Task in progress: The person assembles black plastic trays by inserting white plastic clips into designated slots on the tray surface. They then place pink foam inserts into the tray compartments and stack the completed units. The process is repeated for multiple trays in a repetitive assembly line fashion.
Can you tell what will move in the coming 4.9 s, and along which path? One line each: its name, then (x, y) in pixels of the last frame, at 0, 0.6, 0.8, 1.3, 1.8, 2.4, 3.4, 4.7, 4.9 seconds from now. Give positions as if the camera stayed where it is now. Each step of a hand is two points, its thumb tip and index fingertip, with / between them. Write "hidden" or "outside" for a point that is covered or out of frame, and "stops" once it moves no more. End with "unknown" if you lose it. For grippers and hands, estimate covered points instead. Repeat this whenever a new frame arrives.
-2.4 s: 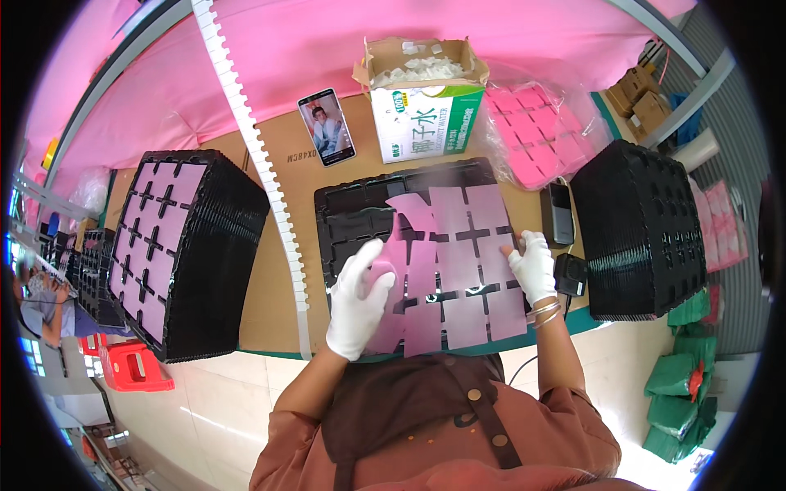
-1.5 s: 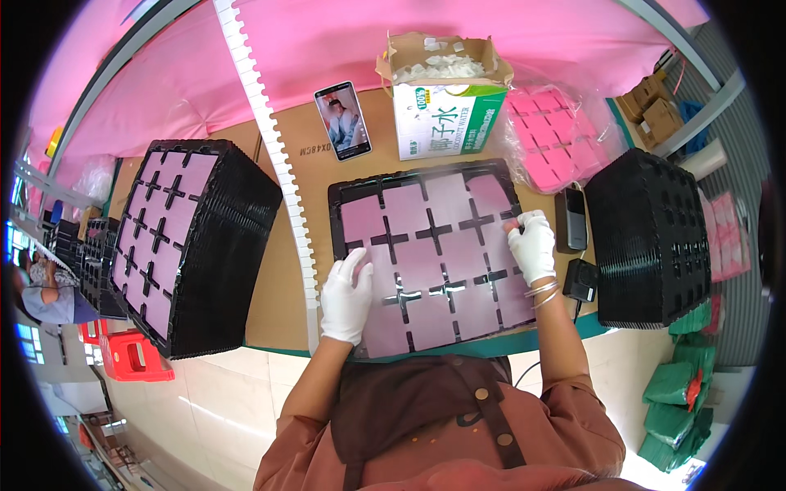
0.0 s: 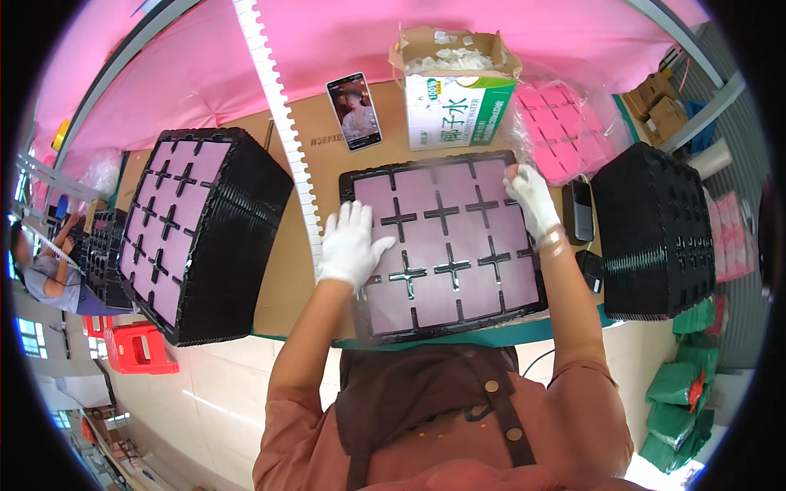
pink foam insert sheet: (445, 243) (444, 242) (442, 246) (439, 271) (263, 265) (104, 248) (168, 222) stops
black plastic tray: (442, 243) (441, 244) (439, 247) (444, 264) (267, 261) (109, 248) (168, 222) stops
long strip of white tabs: (287, 135) (287, 135) (287, 135) (287, 135) (287, 135) (287, 135) (287, 135) (257, 167) (287, 152)
left hand: (391, 240)/(369, 206) (353, 301)/(340, 288) (355, 289)/(335, 281) (243, 340)/(199, 307) (130, 369)/(118, 343) (112, 332)/(107, 322) (183, 344)/(160, 352) (318, 245)/(326, 243) (349, 252)/(354, 248)
right hand: (511, 174)/(508, 175) (535, 253)/(545, 249) (533, 248)/(540, 245) (543, 261)/(532, 257) (509, 289)/(516, 283) (508, 304)/(507, 302) (511, 305)/(509, 303) (367, 243)/(369, 239) (384, 198)/(382, 201)

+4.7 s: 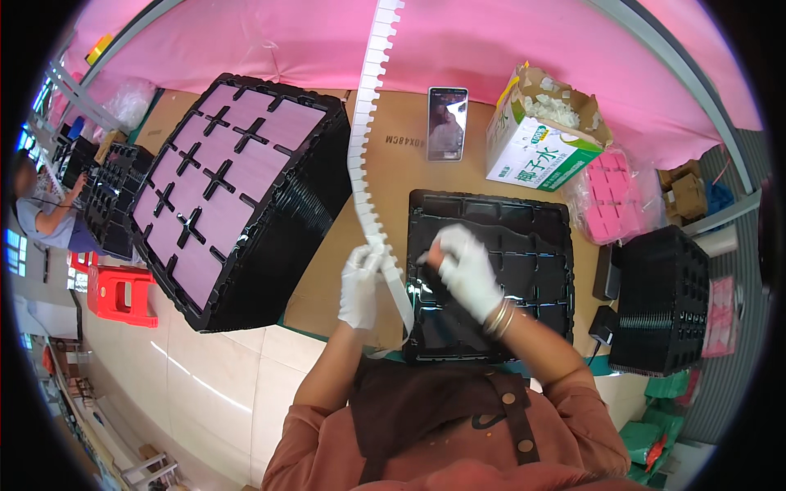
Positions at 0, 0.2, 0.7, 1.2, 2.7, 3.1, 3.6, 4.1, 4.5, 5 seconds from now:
long strip of white tabs: (359, 153) (394, 148) (403, 150) (396, 155) (425, 154) (409, 177) (424, 198) (386, 201) (396, 208) (411, 184)
small white tab: hidden hidden hidden hidden hidden hidden (452, 319) (437, 334) stops
left hand: (381, 248)/(386, 247) (409, 262)/(410, 258) (410, 265)/(410, 267) (406, 264)/(406, 263) (419, 271)/(419, 272) (419, 284)/(420, 284) (435, 292)/(440, 291) (411, 276)/(415, 278) (416, 279)/(418, 283) (435, 292)/(432, 292)
right hand: (435, 258)/(439, 256) (450, 216)/(447, 218) (438, 224)/(445, 213) (418, 288)/(422, 288) (436, 288)/(438, 283) (437, 297)/(441, 294) (449, 314)/(456, 307) (438, 331)/(445, 327) (437, 332)/(445, 321) (439, 296)/(443, 296)

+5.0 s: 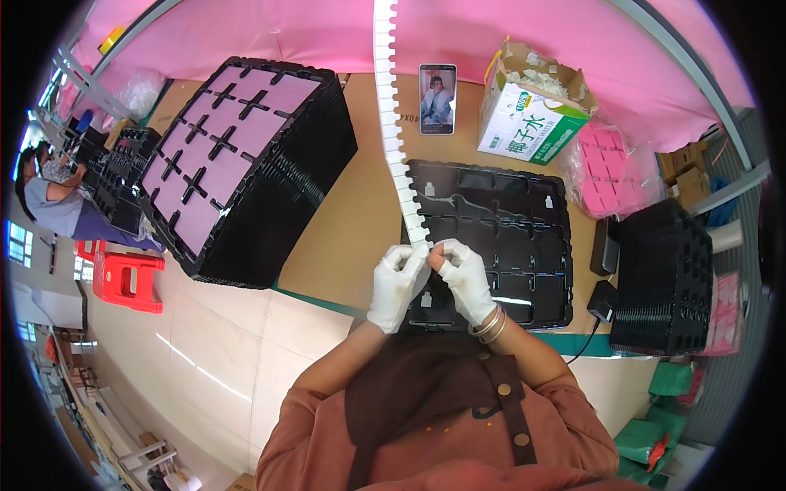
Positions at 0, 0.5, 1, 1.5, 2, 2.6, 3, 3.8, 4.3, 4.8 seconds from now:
long strip of white tabs: (392, 135) (402, 136) (383, 127) (388, 133) (382, 124) (383, 127) (384, 131) (388, 119) stops
small white tab: hidden (526, 268) (548, 297) (550, 300) (550, 302) (549, 304) (549, 304) hidden hidden hidden
left hand: (425, 254)/(423, 256) (415, 229)/(416, 234) (407, 232)/(407, 235) (413, 235)/(411, 237) (410, 235)/(409, 236) (409, 235)/(409, 237) (409, 235)/(409, 236) (412, 236)/(413, 239) stops
right hand: (429, 259)/(433, 259) (535, 267)/(541, 262) (553, 298)/(557, 289) (564, 303)/(559, 292) (552, 302)/(554, 296) (559, 301)/(560, 297) (557, 302)/(557, 298) (590, 178)/(591, 177) (569, 177)/(564, 174) (554, 206)/(554, 204)

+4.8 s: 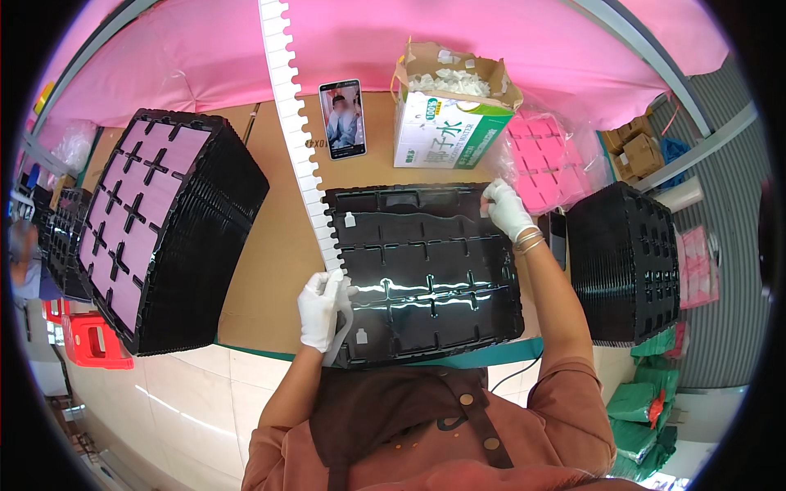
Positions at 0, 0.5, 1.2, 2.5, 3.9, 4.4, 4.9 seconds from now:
long strip of white tabs: (298, 147) (301, 155) (313, 152) (321, 162) (331, 186) stops
small white tab: (485, 210) (495, 223) hidden hidden hidden hidden hidden
right hand: (490, 209)/(489, 207) (499, 221)/(496, 216) (382, 205)/(370, 205) (485, 79)/(477, 68) (379, 343)/(384, 339) (370, 328)/(377, 320) (375, 327)/(375, 321)

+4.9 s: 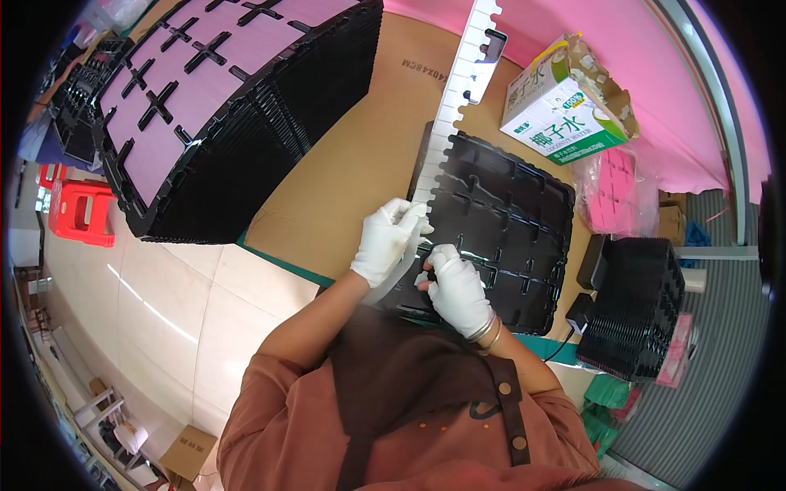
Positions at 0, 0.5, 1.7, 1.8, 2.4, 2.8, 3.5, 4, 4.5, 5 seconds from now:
long strip of white tabs: (446, 117) (448, 117) (454, 120) (449, 117) (358, 55) (419, 62) stops
pink foam insert sheet: hidden hidden hidden hidden (611, 186) (606, 183) (586, 277) (523, 255) (529, 227) (533, 227)
small white tab: (421, 279) (418, 282) (431, 303) (476, 280) hidden hidden hidden hidden hidden hidden
left hand: (422, 208)/(422, 212) (421, 209)/(423, 214) (424, 212)/(425, 216) (422, 213)/(422, 216) (307, 189)/(302, 183) (344, 208)/(341, 193) (528, 240)/(528, 250) (489, 236)/(492, 259) (506, 232)/(499, 211) (515, 216)/(511, 197)
right hand: (426, 278)/(431, 272) (428, 281)/(432, 282) (435, 297)/(439, 293) (469, 260)/(475, 258) (602, 198)/(601, 192) (581, 203)/(587, 201) (534, 296)/(531, 290) (559, 253)/(574, 252) (549, 232)/(557, 236) (556, 239)/(563, 238)

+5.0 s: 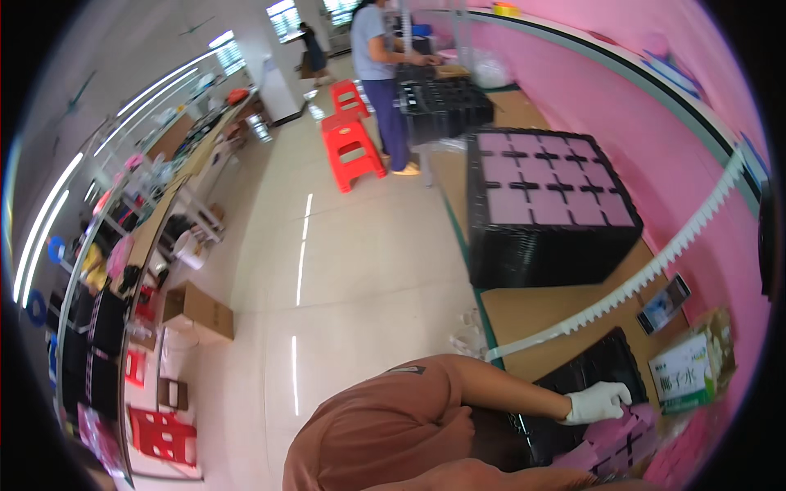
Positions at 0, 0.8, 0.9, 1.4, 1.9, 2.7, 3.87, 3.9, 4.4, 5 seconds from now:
pink foam insert sheet: (614, 444) (604, 440) (603, 440) (596, 437) (607, 443) (599, 421) (599, 426) (599, 425) stops
left hand: (618, 415)/(625, 404) (596, 365)/(598, 357) (595, 367)/(597, 358) (576, 345)/(576, 340) (584, 415)/(572, 411) (550, 396)/(568, 381) (539, 404)/(560, 393) (535, 402)/(555, 389) stops
right hand: (613, 473)/(616, 478) (628, 435)/(636, 435) (628, 440)/(635, 438) (607, 467)/(614, 467) (604, 488)/(610, 488) (594, 468)/(594, 474) (589, 483)/(608, 479) (590, 483)/(608, 479) (591, 487)/(612, 482) (579, 490)/(605, 483)

